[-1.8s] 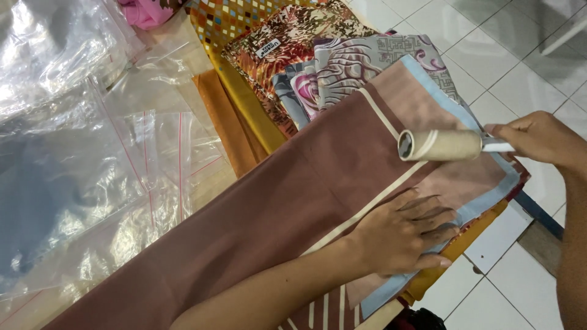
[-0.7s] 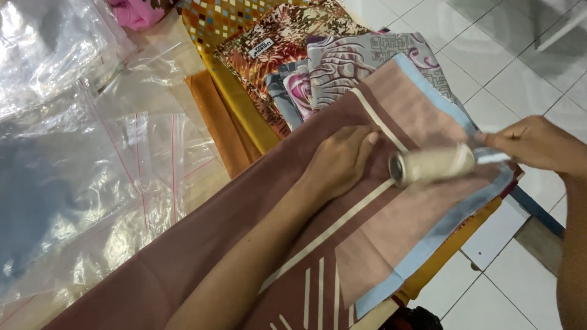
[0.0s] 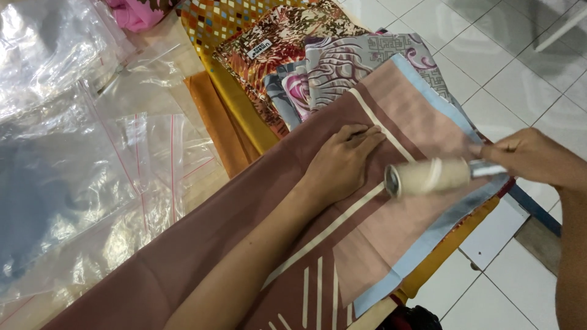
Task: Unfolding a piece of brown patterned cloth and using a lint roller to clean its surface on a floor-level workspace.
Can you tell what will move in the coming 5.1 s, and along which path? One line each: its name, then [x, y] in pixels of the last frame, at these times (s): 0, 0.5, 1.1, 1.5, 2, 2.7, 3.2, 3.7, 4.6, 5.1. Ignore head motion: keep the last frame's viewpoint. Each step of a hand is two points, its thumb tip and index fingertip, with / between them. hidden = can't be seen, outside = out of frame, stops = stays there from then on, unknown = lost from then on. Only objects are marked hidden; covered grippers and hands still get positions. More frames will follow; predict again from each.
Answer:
lint roller: [440, 175] [413, 193] [409, 220] [426, 214] [428, 216] [470, 174] [363, 138] [377, 141] [383, 185] [327, 119]
left hand: [368, 155]/[381, 135] [368, 157]/[382, 136] [369, 159]/[383, 139] [369, 160]/[383, 142] [369, 159]/[384, 144] [443, 281]/[439, 234] [445, 308]/[453, 240] [448, 297]/[459, 243] [447, 272]/[458, 245] [447, 297]/[460, 247]
right hand: [482, 155]/[489, 173] [461, 164]/[468, 180] [439, 181]/[461, 200] [460, 177]/[482, 195] [462, 179]/[473, 194] [498, 140]/[495, 153] [399, 106]/[403, 115] [425, 133]/[406, 115] [424, 127]/[403, 129] [386, 96]/[375, 93]

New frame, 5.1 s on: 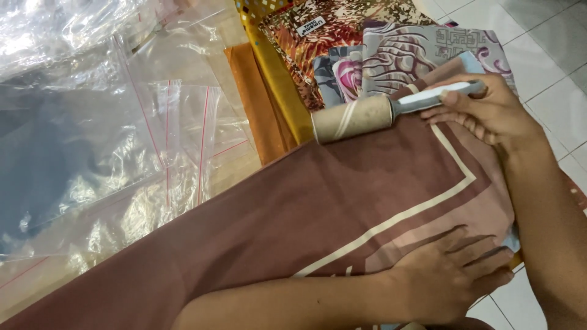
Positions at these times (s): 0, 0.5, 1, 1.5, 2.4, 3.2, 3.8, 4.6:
lint roller: [374, 114] [412, 158] [382, 115] [400, 139] [389, 115] [378, 114] [400, 146] [382, 133]
left hand: [487, 324]/[509, 273] [485, 319]/[507, 273] [482, 312]/[506, 271] [485, 329]/[506, 270] [487, 325]/[509, 274] [483, 323]/[506, 272] [485, 327]/[508, 273] [521, 284]/[510, 265]
right hand: [449, 98]/[434, 93] [474, 105]/[460, 111] [458, 81]/[438, 85] [467, 90]/[453, 100] [469, 78]/[451, 88] [457, 81]/[436, 86] [468, 94]/[450, 99] [448, 116]/[437, 106]

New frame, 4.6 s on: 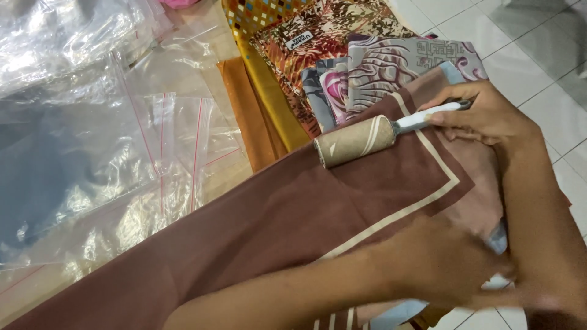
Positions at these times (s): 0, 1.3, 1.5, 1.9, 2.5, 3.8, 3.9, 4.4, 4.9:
lint roller: [371, 137] [418, 199] [403, 178] [409, 259] [407, 242] [427, 248] [422, 252] [419, 246] [409, 270]
left hand: [507, 283]/[497, 264] [379, 140]/[383, 130] [383, 141]/[388, 127] [382, 137]/[384, 123] [381, 137]/[383, 125] [380, 136]/[382, 123] [380, 137]/[382, 124] [379, 137]/[381, 125] [380, 140]/[383, 117]
right hand: [435, 119]/[425, 109] [477, 152]/[464, 145] [477, 152]/[463, 153] [478, 234]/[467, 224] [475, 224]/[471, 231] [504, 210]/[509, 239] [493, 217]/[502, 243] [489, 218]/[499, 246] [474, 228]/[492, 254]

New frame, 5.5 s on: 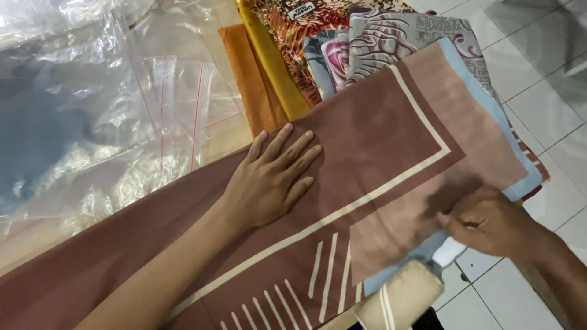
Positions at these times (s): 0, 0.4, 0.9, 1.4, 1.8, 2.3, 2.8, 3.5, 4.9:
lint roller: [409, 290] [386, 263] [390, 234] [437, 194] [385, 198] [398, 198] [412, 205] [388, 179] [353, 141]
left hand: [311, 180]/[317, 144] [311, 181]/[317, 144] [311, 182]/[316, 145] [365, 271]/[378, 257] [389, 292]/[418, 276] [385, 289]/[419, 279] stops
right hand: [445, 222]/[461, 236] [434, 214]/[456, 234] [451, 198]/[459, 216] [491, 153]/[506, 173] [436, 175]/[446, 168] [454, 171]/[444, 173] [459, 172]/[439, 163] [441, 154]/[427, 142] [407, 127]/[405, 113]

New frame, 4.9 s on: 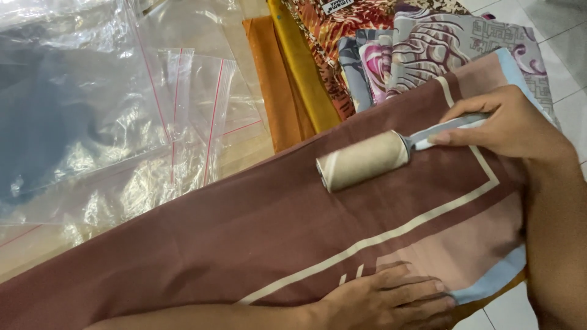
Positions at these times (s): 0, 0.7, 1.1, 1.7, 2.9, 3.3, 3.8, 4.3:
lint roller: [381, 154] [380, 123] [377, 144] [380, 120] [381, 165] [361, 131] [366, 137] [359, 135]
left hand: [405, 321]/[448, 317] [403, 320]/[447, 318] [403, 316]/[447, 316] [401, 311]/[447, 304] [393, 304]/[441, 305] [390, 296]/[441, 302] [398, 303]/[444, 302] [401, 304]/[442, 302]
right hand: [443, 144]/[442, 129] [443, 127]/[443, 113] [438, 133]/[437, 122] [445, 123]/[445, 113] [441, 150]/[435, 136] [422, 129]/[425, 118] [426, 129]/[427, 120] [419, 131]/[418, 123]

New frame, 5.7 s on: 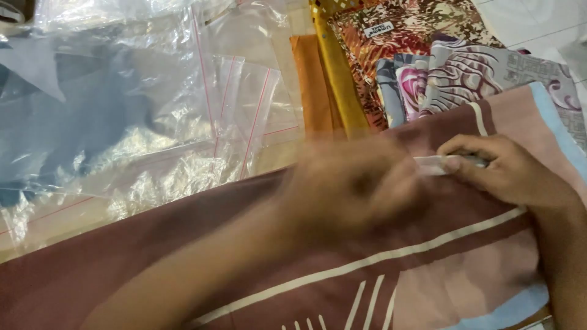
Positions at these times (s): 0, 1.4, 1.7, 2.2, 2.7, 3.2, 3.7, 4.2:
lint roller: [427, 166] [381, 217] [371, 238] [389, 323] outside [397, 285] [413, 256] [417, 235]
left hand: [417, 186]/[395, 195] [368, 189]/[383, 166] [370, 184]/[386, 159] stops
right hand: [449, 167]/[437, 164] [457, 211]/[423, 196] [436, 241]/[450, 240] [453, 318]/[470, 300] outside/[479, 324] [460, 303]/[480, 299] [483, 284]/[490, 283] [489, 266]/[492, 268]

